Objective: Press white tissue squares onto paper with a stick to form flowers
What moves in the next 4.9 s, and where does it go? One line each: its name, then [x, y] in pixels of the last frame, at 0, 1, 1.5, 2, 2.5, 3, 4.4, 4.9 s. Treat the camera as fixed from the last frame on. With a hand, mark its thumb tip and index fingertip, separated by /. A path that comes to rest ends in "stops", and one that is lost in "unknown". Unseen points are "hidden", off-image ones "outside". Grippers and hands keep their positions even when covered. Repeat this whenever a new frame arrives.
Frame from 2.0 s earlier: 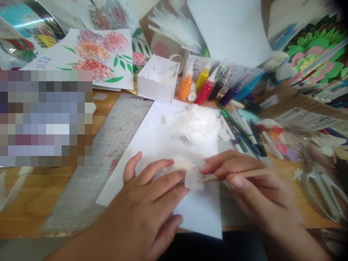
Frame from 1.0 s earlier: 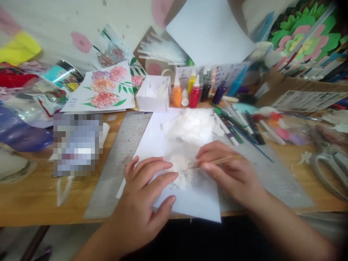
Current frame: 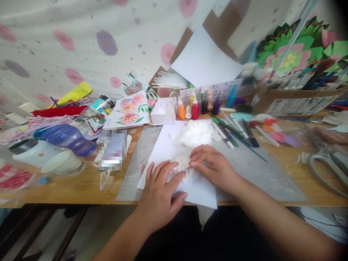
thin wooden stick: [197, 165] [199, 160] [195, 163] [200, 160] [219, 146] [220, 144] [196, 160] [208, 148]
white tissue square: hidden hidden hidden hidden [198, 149] [199, 149] [182, 166] hidden
left hand: [179, 191]/[185, 176] [182, 188]/[185, 174] [182, 189]/[187, 172] [183, 188]/[185, 174] [183, 188]/[187, 170] [186, 189]/[190, 173] [184, 190]/[190, 175] [173, 186]/[180, 176]
right hand: [192, 163]/[193, 169] [193, 162]/[189, 166] [189, 166]/[184, 165] [193, 164]/[190, 168] [212, 148]/[208, 150] [211, 145]/[207, 148] [189, 163]/[184, 164] [201, 148]/[198, 151]

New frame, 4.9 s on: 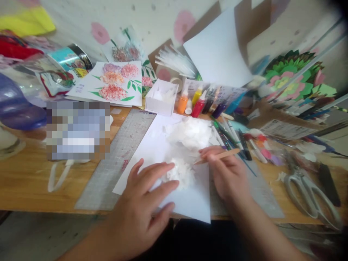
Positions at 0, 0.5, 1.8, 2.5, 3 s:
thin wooden stick: [217, 157] [203, 168] [230, 152] [259, 162] [254, 167]
left hand: [165, 196]/[176, 184] [172, 199]/[179, 179] [185, 193]/[195, 167] [179, 181]/[185, 159] [139, 189]/[143, 173]
right hand: [209, 154]/[204, 158] [197, 169]/[194, 175] [223, 148]/[214, 153] [259, 154]/[245, 154] [249, 155]/[240, 156]

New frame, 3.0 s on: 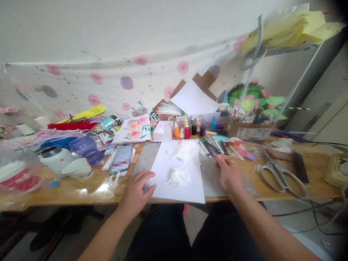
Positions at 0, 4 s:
thin wooden stick: [224, 161] [204, 164]
blue clay lump: [53, 184] [133, 180]
small clear plastic wrapper: [53, 186] [133, 182]
left hand: [154, 183]/[155, 176] [132, 184]/[132, 192]
right hand: [217, 154]/[215, 156] [203, 165]/[203, 158]

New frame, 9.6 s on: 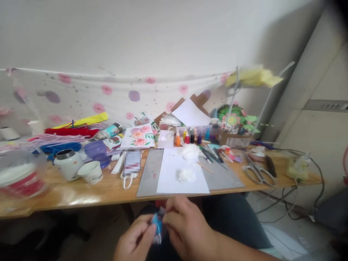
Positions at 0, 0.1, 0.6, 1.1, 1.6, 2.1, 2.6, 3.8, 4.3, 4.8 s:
blue clay lump: [157, 225] [163, 218] [181, 212] [174, 210] [173, 211] [179, 213] [191, 215] [200, 172] [180, 162] hidden
small clear plastic wrapper: [158, 231] [164, 224] [182, 219] [174, 219] [171, 221] [172, 221] [184, 231] [71, 192] hidden hidden
left hand: [158, 219]/[158, 235] [163, 217]/[165, 225] [179, 214]/[179, 230] [169, 209]/[171, 219] [165, 213]/[162, 227] [171, 215]/[172, 228] [182, 223]/[176, 240] [73, 190]/[68, 190] unknown
right hand: [167, 223]/[165, 224] [174, 220]/[170, 219] [186, 223]/[181, 207] [181, 214]/[173, 204] [175, 224]/[171, 209] [180, 222]/[172, 207] [193, 228]/[187, 210] [201, 175]/[198, 169] [180, 164]/[179, 160] [157, 200]/[157, 173]

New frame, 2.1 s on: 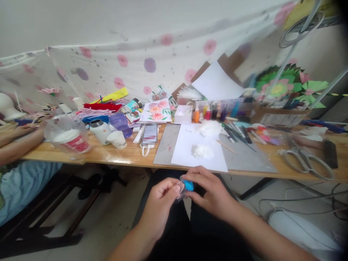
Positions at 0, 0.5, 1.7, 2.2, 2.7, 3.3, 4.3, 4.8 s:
blue clay lump: [188, 186] [201, 191] [217, 151] [194, 138] hidden hidden [218, 144] [183, 150]
small clear plastic wrapper: [181, 191] [191, 203] [103, 155] hidden hidden hidden hidden hidden
left hand: [180, 186]/[180, 197] [190, 196]/[182, 208] [104, 153]/[100, 153] unknown
right hand: [189, 193]/[182, 180] [201, 203]/[196, 185] [218, 154]/[214, 147] [194, 140]/[192, 135] [167, 171]/[168, 146] [173, 167]/[167, 156] [214, 147]/[210, 141] [220, 140]/[217, 131]

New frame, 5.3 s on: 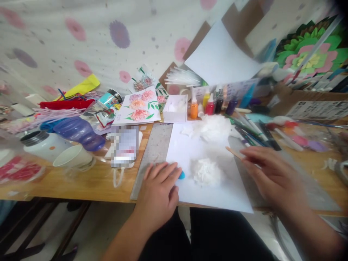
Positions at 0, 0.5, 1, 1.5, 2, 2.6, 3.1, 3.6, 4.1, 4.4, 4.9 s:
thin wooden stick: [235, 154] [235, 154] [236, 156] [258, 151] [231, 159] [229, 162] [231, 164] [226, 161] [228, 160] [226, 159] [250, 142]
left hand: [172, 186]/[182, 171] [184, 201]/[186, 172] [183, 188]/[183, 163] [202, 188]/[208, 175] [200, 190]/[212, 177] [199, 189]/[206, 172] [198, 188]/[205, 170] [201, 190]/[212, 177] [206, 193]/[212, 178] [206, 193]/[212, 178] [203, 191]/[212, 178]
right hand: [245, 161]/[240, 153] [249, 158]/[243, 153] [238, 157]/[233, 153] [248, 152]/[249, 155] [232, 162]/[233, 164] [232, 167]/[233, 172] [232, 170]/[231, 175] [229, 166]/[227, 168] [231, 164]/[230, 165] [226, 163]/[224, 163] [249, 146]/[252, 143]

